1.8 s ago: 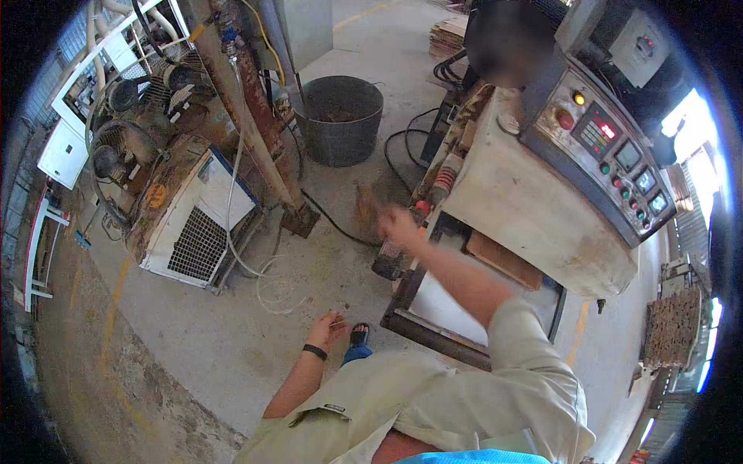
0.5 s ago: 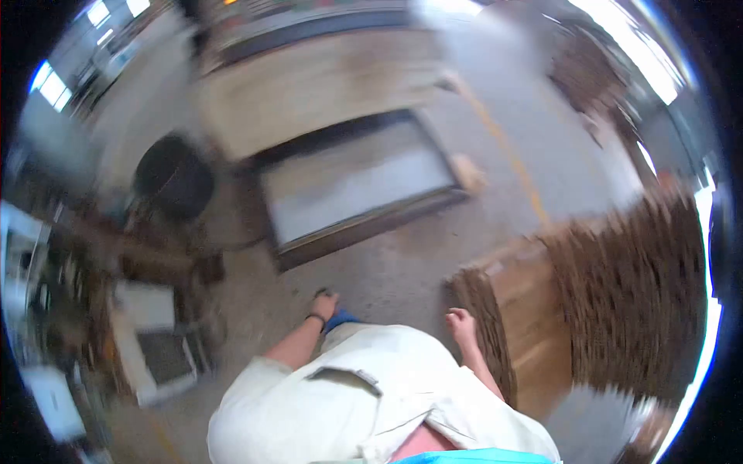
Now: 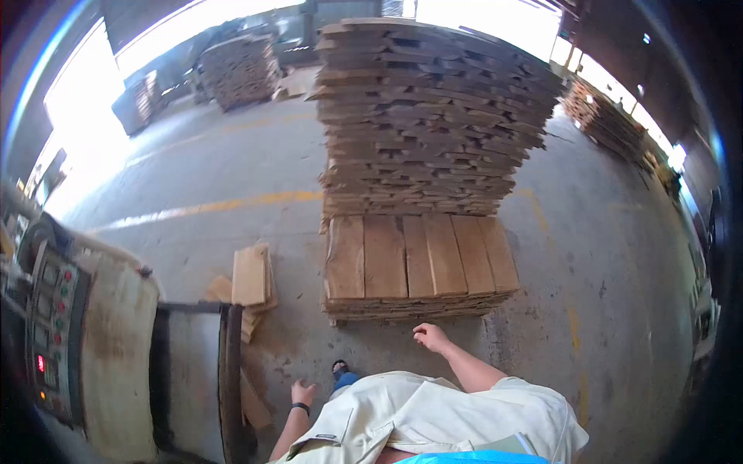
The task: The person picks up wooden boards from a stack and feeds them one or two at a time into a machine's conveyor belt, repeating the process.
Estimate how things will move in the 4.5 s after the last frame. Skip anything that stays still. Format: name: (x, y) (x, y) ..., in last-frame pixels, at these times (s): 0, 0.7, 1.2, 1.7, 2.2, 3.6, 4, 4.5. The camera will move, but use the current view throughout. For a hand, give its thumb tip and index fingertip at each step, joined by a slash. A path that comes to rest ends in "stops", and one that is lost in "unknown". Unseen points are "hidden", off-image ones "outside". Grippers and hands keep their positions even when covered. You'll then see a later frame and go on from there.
wide wooden board with cracked end: (362, 24) (362, 24) (374, 16) (378, 14) (381, 26) (213, 364) (177, 392) (153, 384)
left hand: (314, 388)/(300, 379) (313, 302)/(311, 298) (322, 343)/(318, 345) (317, 312)/(317, 312) (345, 81)/(363, 78) (259, 402)/(255, 391) (235, 420)/(226, 422) (215, 395)/(201, 391)
right hand: (415, 337)/(414, 332) (424, 124)/(422, 120) (388, 24)/(388, 22) (395, 35)/(393, 28) (417, 87)/(407, 64) (279, 348)/(258, 356) (243, 381)/(228, 389) (210, 377)/(197, 376)

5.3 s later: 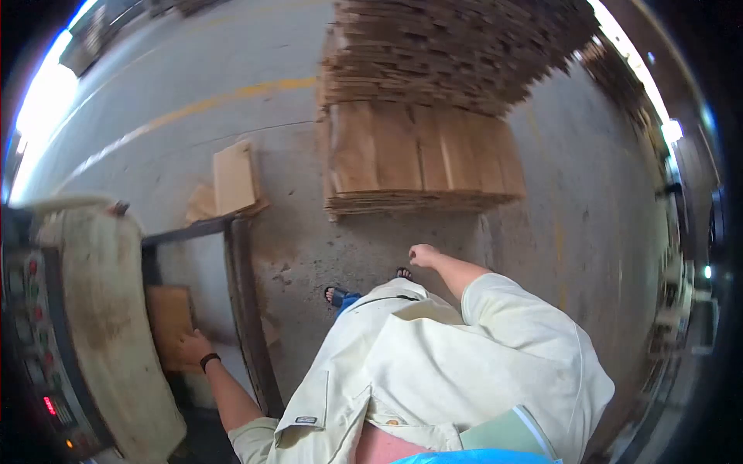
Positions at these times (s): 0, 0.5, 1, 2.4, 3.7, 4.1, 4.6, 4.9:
wide wooden board with cracked end: (171, 325) (211, 326) hidden hidden hidden hidden hidden hidden
wide brown wooden board: hidden hidden outside outside (545, 105) (460, 170) (272, 329) (205, 331)
left hand: (195, 331)/(181, 331) (362, 242)/(354, 234) (393, 228)/(384, 226) (433, 213)/(425, 214) (541, 118)/(538, 117) (479, 206)/(467, 192) (282, 358)/(279, 346) (217, 361)/(205, 348)
right hand: (411, 264)/(410, 256) (489, 288)/(489, 284) (525, 228)/(525, 223) outside (581, 161)/(583, 144) (534, 206)/(536, 196) (357, 309)/(339, 312) (273, 312)/(262, 294)

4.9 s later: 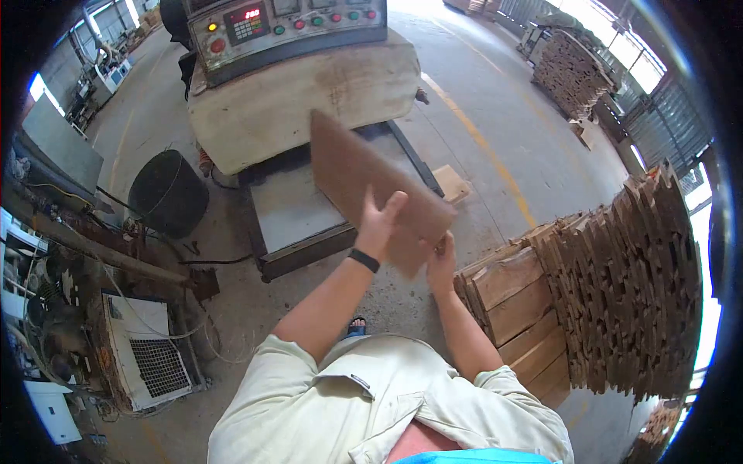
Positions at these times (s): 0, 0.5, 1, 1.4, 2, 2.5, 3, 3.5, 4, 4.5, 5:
wide brown wooden board: (374, 189) (362, 200) (340, 170) (332, 160) (325, 150) hidden hidden hidden hidden hidden hidden
wide wooden board with bevelled edge: hidden hidden hidden hidden hidden (703, 292) (703, 292) (703, 292) (703, 278) (704, 281) (705, 313)
left hand: (401, 198)/(383, 189) (388, 255)/(385, 233) (349, 204)/(347, 184) (337, 177)/(335, 160) (354, 169)/(350, 151) (438, 293)/(440, 286) (441, 318)/(437, 312) (487, 309)/(484, 305) (482, 309)/(479, 306) (486, 333)/(482, 332) (651, 310)/(645, 316)
right hand: (424, 244)/(434, 232) (402, 238)/(401, 240) (436, 241)/(434, 240) (468, 351)/(470, 353) (428, 363)/(432, 363) (445, 404)/(442, 406) (487, 420)/(486, 420) (622, 376)/(628, 370) (705, 290)/(707, 276) (704, 285)/(706, 282) (701, 321)/(708, 314)

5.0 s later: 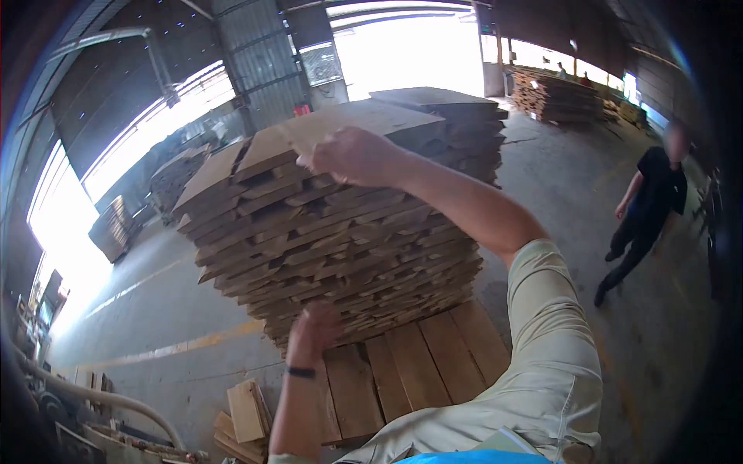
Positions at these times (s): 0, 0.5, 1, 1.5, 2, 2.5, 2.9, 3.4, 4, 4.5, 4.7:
wide wooden board with bevelled edge: (354, 124) (371, 150) (361, 171) (361, 176) (360, 177) (357, 173) (349, 175) stops
wide tan wooden board: (427, 96) (427, 96) (445, 95) (443, 97) (472, 98) (481, 102) (488, 103) stops
left hand: (306, 313)/(324, 308) (343, 198)/(355, 197) (324, 214)/(330, 210) (321, 216)/(328, 211) (320, 225)/(330, 220) (317, 222)/(327, 220) (312, 258)/(297, 222) (285, 229)/(293, 219) (291, 230)/(295, 217) (287, 240)/(285, 220) (301, 246)/(288, 217)
right hand: (331, 171)/(306, 160) (396, 232)/(378, 210) (416, 109)/(425, 106) (448, 111)/(448, 106) (479, 123)/(480, 108) (483, 121)/(486, 110) stops

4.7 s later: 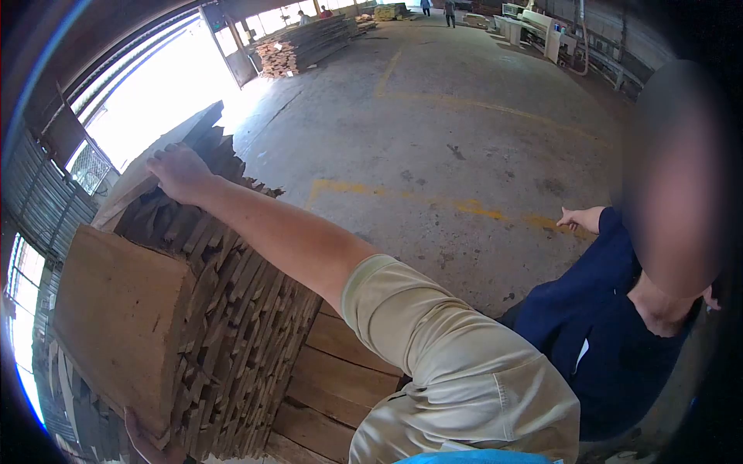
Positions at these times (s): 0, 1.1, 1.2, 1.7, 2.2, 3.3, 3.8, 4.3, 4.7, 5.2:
wide wooden board with bevelled edge: (121, 321) (123, 320) (122, 321) (122, 341) outside hidden outside hidden outside hidden
wide tan wooden board: (153, 164) (148, 163) (148, 165) (145, 163) (166, 253) (397, 443) outside outside outside outside
left hand: (141, 422)/(117, 408) (128, 416)/(132, 399) (128, 417)/(133, 399) (142, 437)/(144, 417) outside unknown
right hand: (160, 182)/(156, 170) (157, 146)/(174, 124) (172, 131)/(198, 116) (159, 155)/(161, 155) (249, 298)/(243, 280) (431, 429)/(423, 426) outside outside outside outside

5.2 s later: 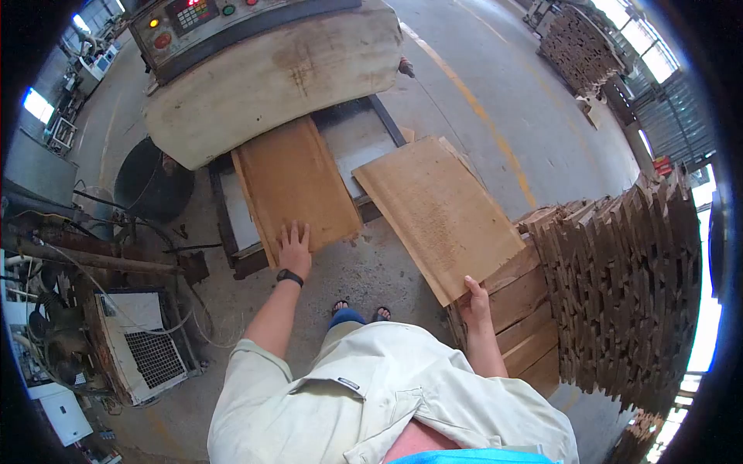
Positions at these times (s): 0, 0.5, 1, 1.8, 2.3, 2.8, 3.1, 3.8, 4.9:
wide wooden board with bevelled edge: (295, 189) (287, 149) (290, 138) (281, 129) hidden hidden hidden hidden hidden
wide tan wooden board: (440, 216) (430, 214) (414, 223) (309, 201) (307, 185) (306, 174) (306, 169) (302, 160) (309, 160)
left hand: (309, 253)/(306, 226) (295, 190)/(290, 165) (292, 167)/(287, 145) (324, 269)/(320, 231) (322, 260)/(318, 217) (316, 242)/(312, 198) (313, 231)/(310, 188) (300, 208)/(298, 168) (342, 195)/(345, 176)
right hand: (467, 279)/(466, 268) (452, 280)/(454, 274) (436, 292)/(445, 281) (331, 275)/(327, 287) (324, 247)/(319, 266) (362, 259)/(361, 269) (411, 303)/(412, 307) (410, 325)/(411, 327) (419, 400)/(418, 402)

